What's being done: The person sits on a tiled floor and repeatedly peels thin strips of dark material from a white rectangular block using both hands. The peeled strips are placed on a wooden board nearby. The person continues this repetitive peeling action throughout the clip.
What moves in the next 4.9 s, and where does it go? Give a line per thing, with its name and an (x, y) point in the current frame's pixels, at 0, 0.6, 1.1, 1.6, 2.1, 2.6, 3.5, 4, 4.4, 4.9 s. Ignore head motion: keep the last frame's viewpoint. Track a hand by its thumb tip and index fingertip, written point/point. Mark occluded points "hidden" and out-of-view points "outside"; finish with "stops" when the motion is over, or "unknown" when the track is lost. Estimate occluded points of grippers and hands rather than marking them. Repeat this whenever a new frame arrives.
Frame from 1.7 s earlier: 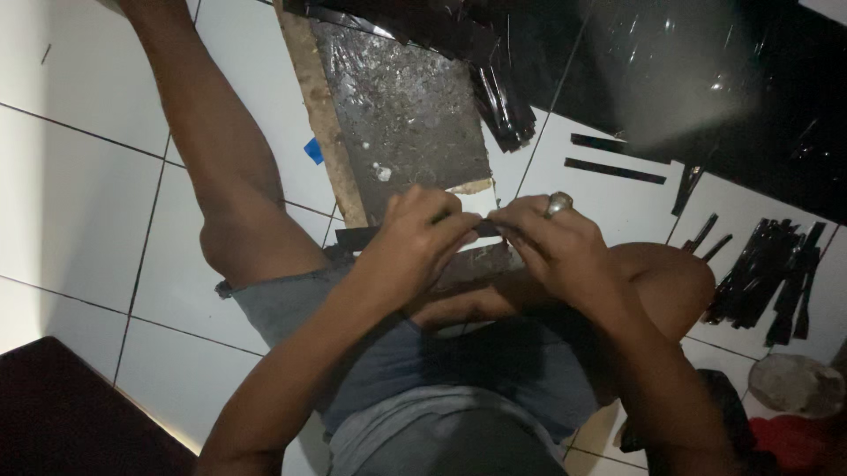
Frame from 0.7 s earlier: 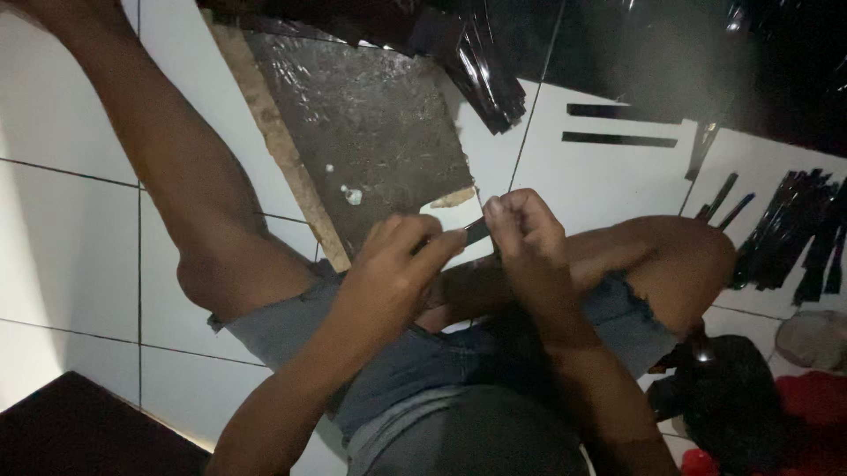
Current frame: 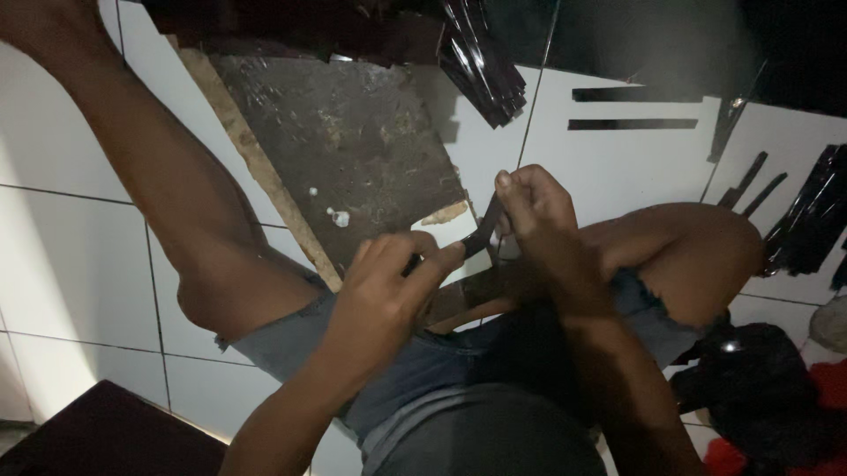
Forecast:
thin dark glossy strip: (466, 246) (475, 240) (477, 221) (606, 217) (442, 224) (372, 265) (370, 262) (402, 259) (436, 259) (449, 255)
left hand: (439, 276)/(460, 246) (449, 277)/(463, 246) (453, 282)/(469, 252) (462, 266)/(466, 237) (418, 260)/(423, 210) (422, 271)/(420, 242) (407, 282)/(425, 255) (441, 276)/(455, 238) (417, 291)/(440, 258) (430, 278)/(453, 253)
right hand: (500, 176)/(498, 198) (501, 165)/(499, 185) (497, 167)/(496, 189) (690, 232)/(676, 232) (499, 306)/(493, 283) (458, 256)/(449, 233) (475, 270)/(462, 245) (479, 224)/(479, 225) (481, 211)/(479, 227) (479, 204)/(479, 219)

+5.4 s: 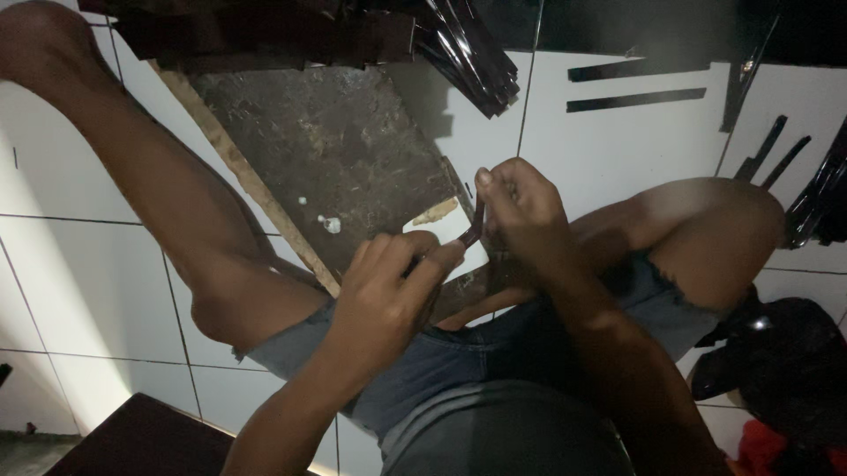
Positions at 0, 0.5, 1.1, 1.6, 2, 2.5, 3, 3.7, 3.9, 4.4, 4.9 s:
thin dark glossy strip: (468, 237) (477, 225) (478, 214) (494, 198) (593, 119) (470, 65) hidden hidden hidden hidden hidden
thin dark glossy strip: hidden hidden hidden hidden hidden hidden hidden (239, 86) (309, 216) (377, 265) (370, 275)
left hand: (441, 276)/(456, 244) (444, 274)/(459, 249) (456, 275)/(464, 245) (460, 276)/(475, 249) (465, 284)/(479, 261) (468, 287)/(481, 264) (475, 283)/(481, 262) (457, 284)/(462, 259) (396, 320)/(392, 309) (403, 273)/(417, 236) (419, 271)/(419, 243)
right hand: (484, 175)/(486, 194) (483, 158)/(485, 180) (483, 147)/(485, 168) (520, 129)/(511, 145) (606, 74)/(608, 77) (501, 99)/(511, 80) (450, 17)/outside (340, 105)/(295, 77) (407, 247)/(386, 238) (676, 27)/outside (453, 248)/(432, 222)

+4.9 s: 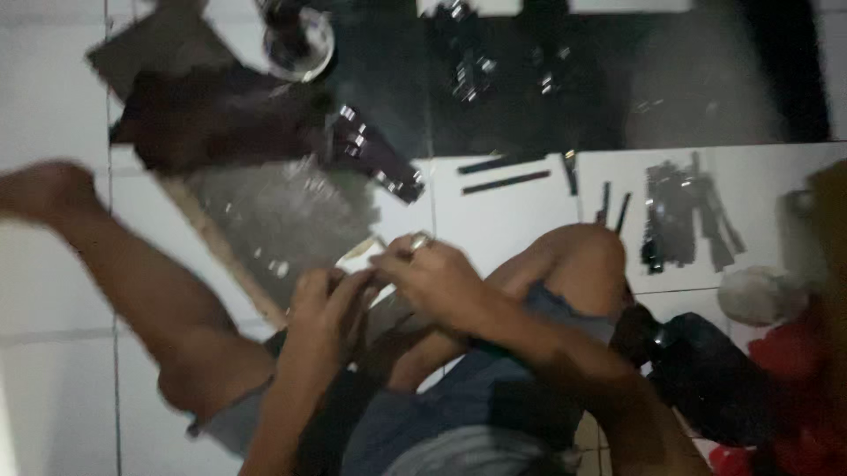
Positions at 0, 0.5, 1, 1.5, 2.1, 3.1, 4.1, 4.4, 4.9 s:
thin dark glossy strip: (331, 301) (338, 306) (332, 308) (350, 295) (382, 281) (413, 270) (408, 287) (344, 301) (323, 319)
left hand: (369, 295)/(367, 272) (375, 298)/(374, 272) (363, 302)/(373, 273) (371, 299)/(379, 263) (373, 293)/(380, 267) (382, 300)/(389, 275) (392, 282)/(414, 272) (355, 322)/(353, 287) (368, 313)/(369, 286)
right hand: (394, 275)/(374, 254) (411, 274)/(387, 260) (415, 296)/(390, 266) (396, 244)/(401, 253) (409, 227)/(414, 240) (425, 214)/(432, 229) (425, 368)/(417, 357) (415, 314)/(415, 300) (395, 291)/(377, 276)

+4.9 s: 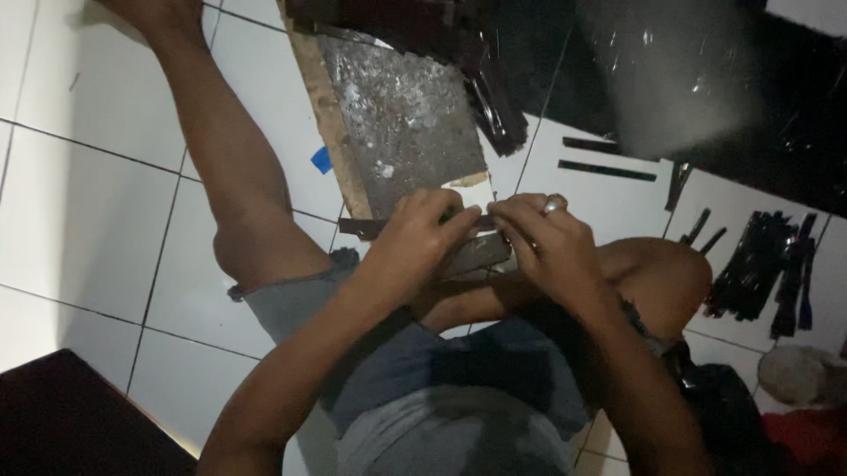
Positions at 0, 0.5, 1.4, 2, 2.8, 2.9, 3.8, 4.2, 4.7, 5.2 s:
thin dark glossy strip: (418, 225) (415, 227) (435, 226) (461, 233) (484, 231) (486, 230) (489, 217) (490, 214) (493, 196) (564, 109)
left hand: (465, 236)/(479, 209) (454, 241)/(472, 213) (477, 234)/(488, 208) (460, 256)/(477, 218) (467, 241)/(483, 220) (470, 243)/(484, 221) (477, 237)/(484, 217) (480, 239)/(487, 220) (476, 244)/(499, 215) (481, 255)/(491, 220)
right hand: (500, 224)/(492, 202) (504, 233)/(488, 213) (508, 203)/(507, 205) (504, 200)/(502, 215) (501, 195)/(498, 209) (500, 193)/(498, 207) (495, 175)/(496, 191) (496, 173)/(498, 188) (510, 172)/(509, 180) (575, 108)/(578, 106)

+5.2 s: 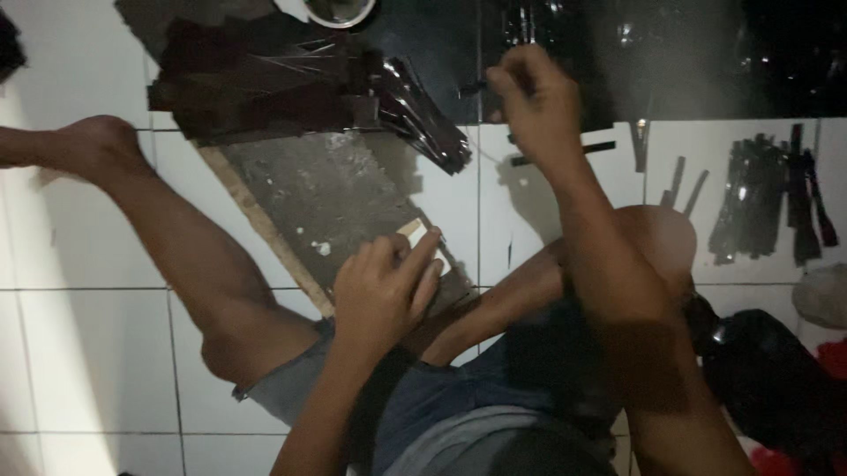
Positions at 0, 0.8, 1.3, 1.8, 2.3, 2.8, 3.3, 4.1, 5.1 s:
thin dark glossy strip: hidden (261, 71) (332, 228) (348, 273) (360, 279) (375, 262) (408, 252) (439, 243) (502, 196)
left hand: (436, 268)/(434, 232) (440, 272)/(438, 244) (367, 282)/(360, 261) (388, 272)/(381, 251) (398, 277)/(400, 257) (398, 268)/(406, 241) (400, 269)/(405, 248) (406, 277)/(409, 252) (421, 276)/(421, 244)
right hand: (497, 82)/(500, 78) (348, 96)/(330, 64) (403, 215)/(369, 194) (427, 250)/(408, 229) (447, 256)/(427, 242) (454, 221)/(450, 218) (443, 207)/(445, 221) (453, 180)/(457, 193) (586, 151)/(583, 155)

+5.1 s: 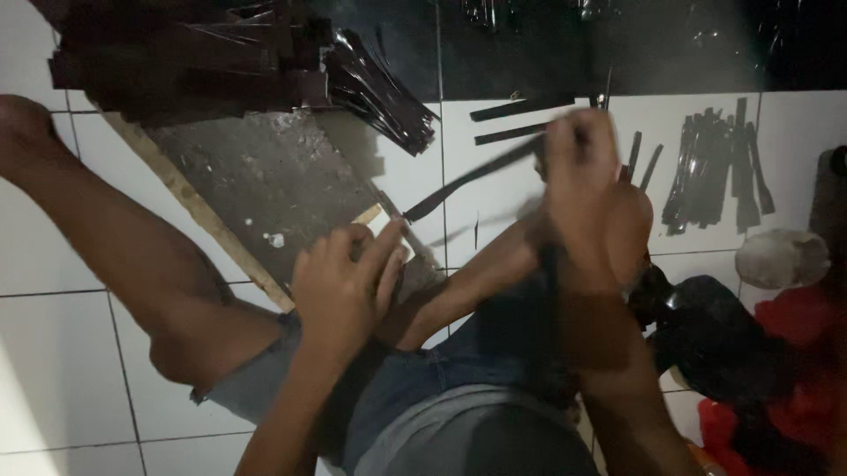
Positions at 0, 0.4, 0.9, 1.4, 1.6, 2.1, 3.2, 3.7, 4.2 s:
thin dark glossy strip: (476, 173) (388, 217) (324, 261) (317, 263) (319, 265) (322, 271) (315, 271) (347, 257) (370, 250)
left hand: (397, 258)/(397, 225) (379, 224)/(397, 191) (367, 261)/(355, 235) (369, 250)/(359, 225) (372, 253)/(364, 229) (379, 262)/(369, 241) (370, 259)/(372, 236) (384, 244)/(382, 227) (364, 268)/(369, 242)
right hand: (559, 123)/(556, 128) (410, 315)/(407, 296) (395, 227)/(381, 204) (399, 234)/(382, 207) (397, 231)/(384, 205) (406, 237)/(384, 215) (410, 240)/(384, 225) (407, 208)/(408, 209) (404, 200)/(409, 215)

